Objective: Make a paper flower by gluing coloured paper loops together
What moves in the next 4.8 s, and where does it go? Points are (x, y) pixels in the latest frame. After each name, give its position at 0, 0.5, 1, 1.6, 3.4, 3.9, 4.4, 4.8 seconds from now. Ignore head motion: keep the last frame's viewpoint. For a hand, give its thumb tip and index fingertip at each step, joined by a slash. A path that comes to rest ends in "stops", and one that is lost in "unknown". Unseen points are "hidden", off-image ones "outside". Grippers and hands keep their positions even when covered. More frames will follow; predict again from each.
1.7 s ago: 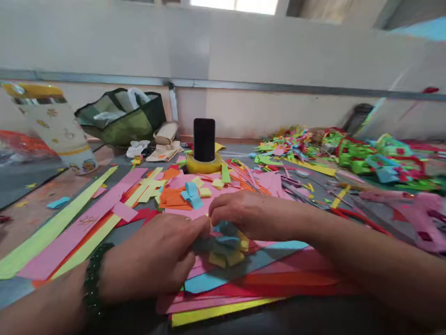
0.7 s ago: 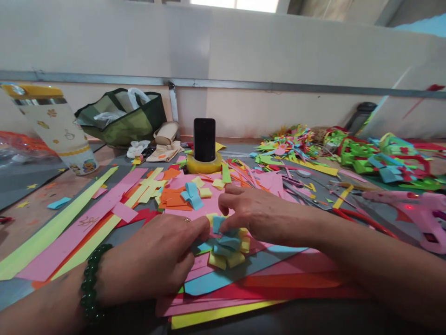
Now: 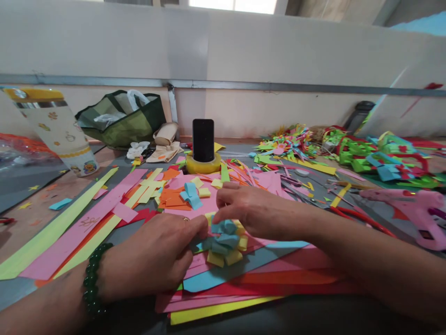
blue and yellow paper flower: (224, 240) (219, 237) (214, 196) (233, 159) (217, 202) stops
left hand: (185, 247)/(195, 250) (197, 240)/(197, 224) (228, 219)/(221, 214) (251, 178)/(244, 168) (239, 213)/(221, 215) outside/(342, 298) unknown
right hand: (233, 215)/(218, 228) (239, 228)/(239, 229) (238, 165)/(230, 167) (300, 115)/(252, 130) outside/(417, 228) outside outside (393, 224)/(391, 235)

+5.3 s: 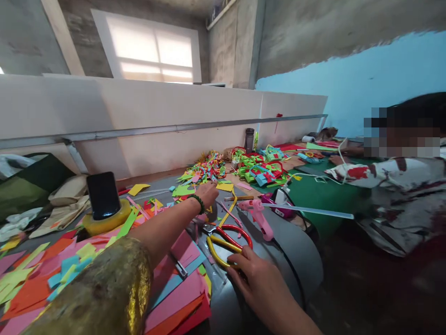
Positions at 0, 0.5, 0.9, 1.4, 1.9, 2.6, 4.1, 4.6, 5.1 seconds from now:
narrow yellow paper strip: (229, 210) (229, 210) (229, 210) (229, 210) (196, 207) (191, 212) hidden (206, 217) (200, 223)
narrow pink paper strip: hidden hidden hidden (199, 191) (201, 185) (166, 184) (169, 211) (150, 208) hidden
left hand: (219, 198)/(219, 192) (218, 196)/(219, 198) (216, 183)/(212, 187) (203, 171)/(203, 173) (184, 159)/(191, 161) (138, 171)/(145, 174) (165, 214)/(162, 223) (168, 183)/(164, 190) (194, 201)/(195, 210)
right hand: (232, 268)/(227, 267) (233, 268)/(227, 270) (234, 270)/(227, 271) (235, 270)/(230, 269) (213, 204)/(205, 189) (191, 197)/(188, 199) (187, 212)/(186, 217) (202, 206)/(196, 210) (207, 211)/(195, 208)

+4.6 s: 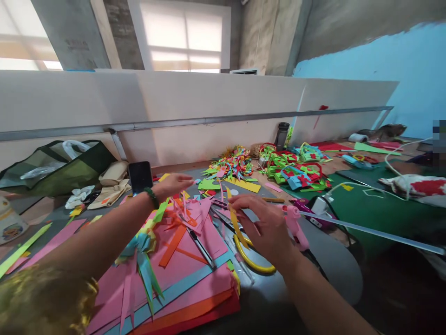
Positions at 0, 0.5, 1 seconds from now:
narrow yellow paper strip: (233, 217) (227, 222) (228, 240)
left hand: (202, 180)/(197, 186) (232, 203)/(229, 212) (234, 210)/(226, 223)
right hand: (240, 210)/(234, 213) (243, 215)/(233, 211) (227, 222)/(226, 226)

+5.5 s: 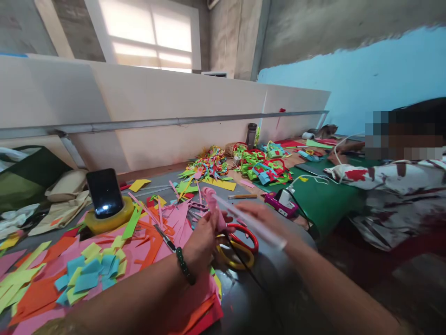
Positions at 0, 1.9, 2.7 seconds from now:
pink hot glue gun: (213, 207) (223, 215) (220, 214)
slim orange-brown craft tool: (242, 196) (248, 198) (196, 206)
left hand: (223, 203)/(226, 214) (232, 213)/(235, 231) (229, 213)/(235, 227)
right hand: (234, 212)/(223, 208) (248, 204)/(254, 210) (235, 202)/(234, 197)

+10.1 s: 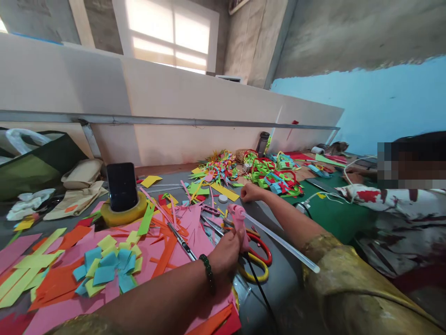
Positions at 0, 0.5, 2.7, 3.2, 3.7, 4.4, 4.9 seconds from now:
pink hot glue gun: (238, 223) (239, 222) (256, 222) (268, 216) (275, 217) (312, 215) (307, 212)
left hand: (247, 223)/(250, 240) (248, 223)/(250, 239) (272, 233)/(263, 249) (282, 227)/(285, 240) (291, 234)/(289, 244) (234, 204)/(232, 197) (234, 198)/(232, 194)

